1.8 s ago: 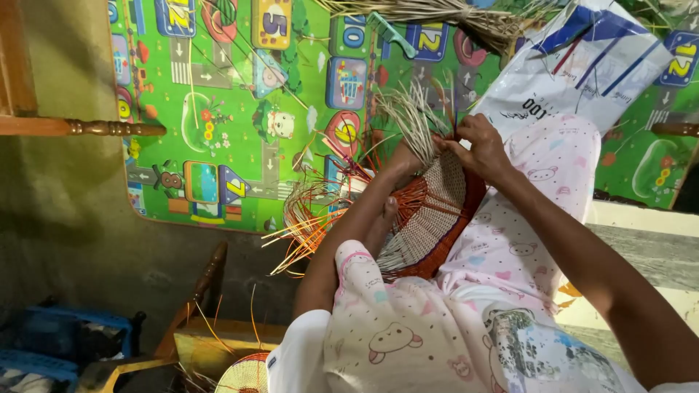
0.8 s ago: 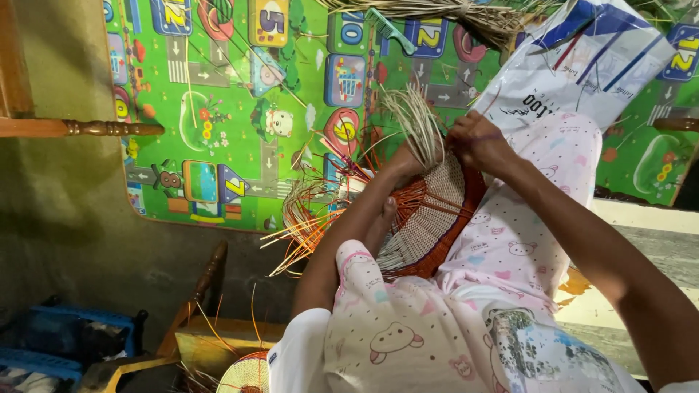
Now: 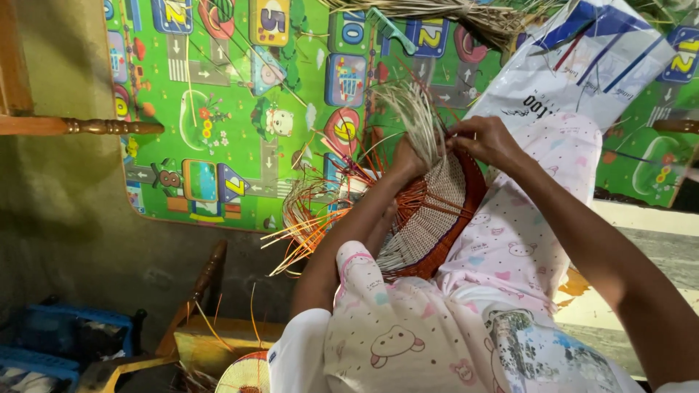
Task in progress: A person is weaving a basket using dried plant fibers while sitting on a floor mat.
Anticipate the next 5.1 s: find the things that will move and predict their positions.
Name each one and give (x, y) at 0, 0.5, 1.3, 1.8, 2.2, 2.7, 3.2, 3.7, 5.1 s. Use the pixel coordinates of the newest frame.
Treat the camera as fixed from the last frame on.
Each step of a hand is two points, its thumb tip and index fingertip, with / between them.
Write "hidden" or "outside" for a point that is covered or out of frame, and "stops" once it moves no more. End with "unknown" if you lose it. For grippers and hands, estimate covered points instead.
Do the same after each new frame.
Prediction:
left hand: (450, 159)/(447, 150) (448, 153)/(438, 148) (424, 125)/(416, 125) (308, 46)/(306, 47) (457, 144)/(458, 143) (431, 140)/(442, 120) (445, 154)/(452, 147) (436, 137)/(437, 139) (438, 142)/(431, 131)
right hand: (448, 145)/(446, 139) (445, 132)/(446, 110) (422, 164)/(433, 146) (586, 272)/(589, 278) (534, 224)/(519, 213) (450, 133)/(454, 143) (447, 138)/(451, 150) (448, 154)/(443, 167) (449, 127)/(448, 132)

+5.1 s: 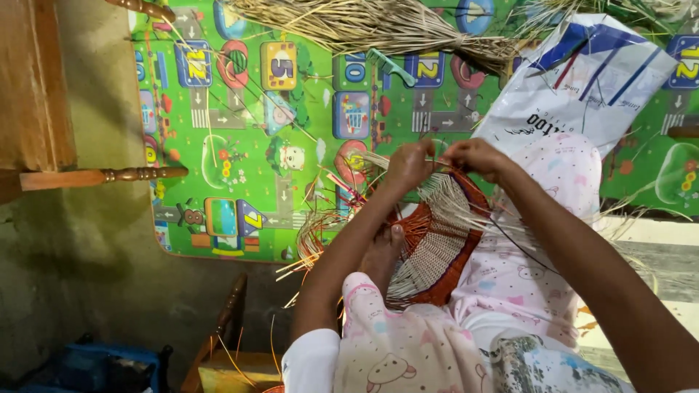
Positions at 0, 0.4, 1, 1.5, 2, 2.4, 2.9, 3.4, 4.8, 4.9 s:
left hand: (439, 168)/(432, 158) (445, 164)/(434, 155) (414, 215)/(417, 221) (372, 204)/(380, 215) (416, 207)/(414, 207) (414, 210)/(412, 208) (419, 252)/(402, 248) (430, 227)/(413, 246) (362, 255)/(358, 257) (365, 256)/(359, 258)
right hand: (448, 153)/(447, 158) (443, 153)/(443, 156) (440, 159)/(444, 160) (417, 192)/(413, 193) (427, 202)/(428, 202) (427, 210)/(426, 212) (456, 169)/(444, 161) (472, 183)/(457, 173) (421, 227)/(409, 213) (422, 227)/(413, 218)

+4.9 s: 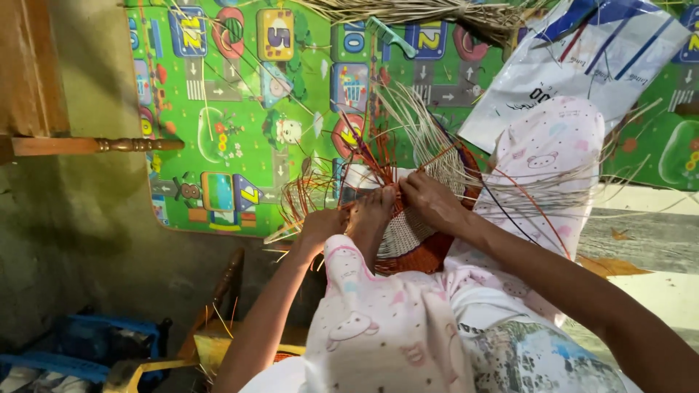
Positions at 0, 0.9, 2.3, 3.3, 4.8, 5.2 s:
left hand: (350, 225)/(344, 227) (363, 58)/(367, 67) (430, 170)/(424, 162) (435, 166)/(426, 165) (435, 152)/(433, 154) (431, 151)/(430, 140)
right hand: (406, 194)/(398, 185) (473, 156)/(472, 160) (425, 153)/(433, 150) (427, 146)/(433, 136) (430, 154)/(437, 153) (440, 164)/(445, 163)

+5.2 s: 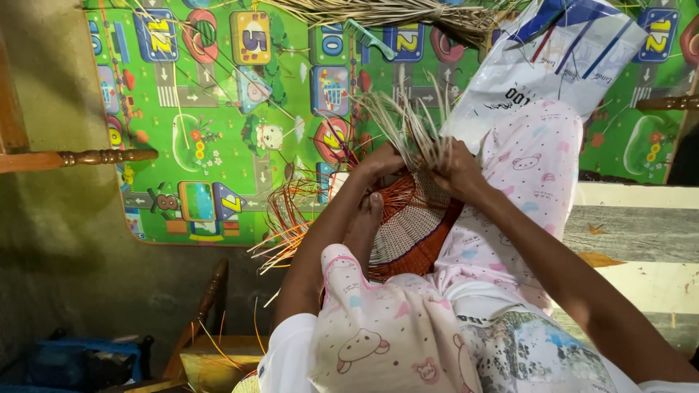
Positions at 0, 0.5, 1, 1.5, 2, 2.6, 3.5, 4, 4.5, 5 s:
left hand: (418, 155)/(416, 144) (426, 164)/(422, 159) (427, 166)/(420, 166) (438, 160)/(430, 164) (430, 164)/(421, 166) (432, 165)/(429, 158) (435, 159)/(427, 171) (435, 155)/(428, 164) (437, 153)/(431, 160) (435, 151)/(430, 155)
right hand: (428, 168)/(432, 167) (417, 162)/(430, 158) (431, 161)/(433, 163) (429, 166)/(433, 159) (433, 162)/(439, 161) (432, 147)/(435, 147) (435, 151)/(433, 151) (442, 155)/(443, 151) (435, 166)/(434, 160) (440, 154)/(439, 153)

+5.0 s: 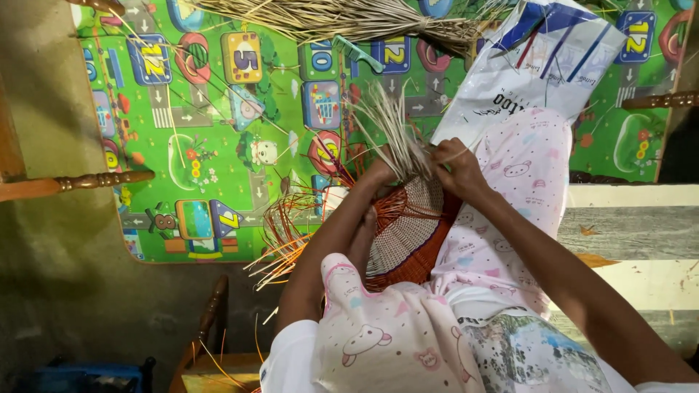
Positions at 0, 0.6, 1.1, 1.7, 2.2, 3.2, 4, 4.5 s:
left hand: (426, 159)/(420, 163) (431, 161)/(427, 162) (431, 164)/(426, 160) (425, 166)/(417, 168) (424, 162)/(415, 170) (334, 85)/(345, 91) (423, 148)/(419, 153) (425, 165)/(427, 162)
right hand: (431, 161)/(430, 161) (426, 175)/(431, 172) (426, 168)/(431, 162) (435, 171)/(439, 169) (434, 169)/(436, 166) (532, 270)/(531, 289) (438, 148)/(438, 154) (514, 77)/(509, 83)

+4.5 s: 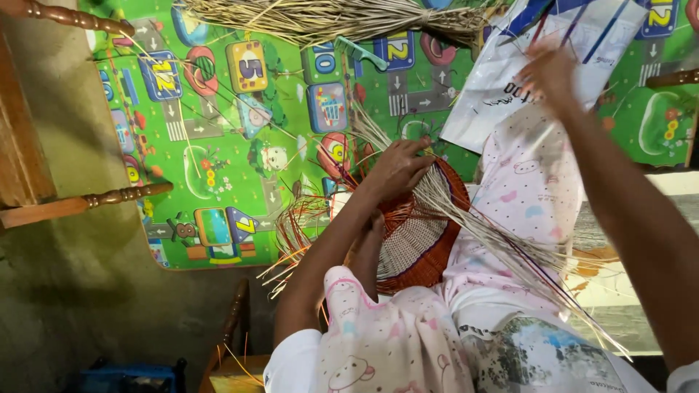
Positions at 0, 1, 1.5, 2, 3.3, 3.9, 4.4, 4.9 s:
left hand: (429, 167)/(431, 163) (422, 153)/(422, 152) (431, 147)/(431, 145) (424, 154)/(424, 146) (355, 234)/(357, 231) (354, 243)/(342, 248) (376, 120)/(384, 123) (401, 185)/(402, 182)
right hand: (520, 68)/(514, 74) (429, 148)/(430, 157) (448, 116)/(434, 125) (434, 145)/(434, 154) (426, 156)/(429, 153) (436, 150)/(435, 152) (432, 153)/(431, 154) (410, 231)/(407, 204)

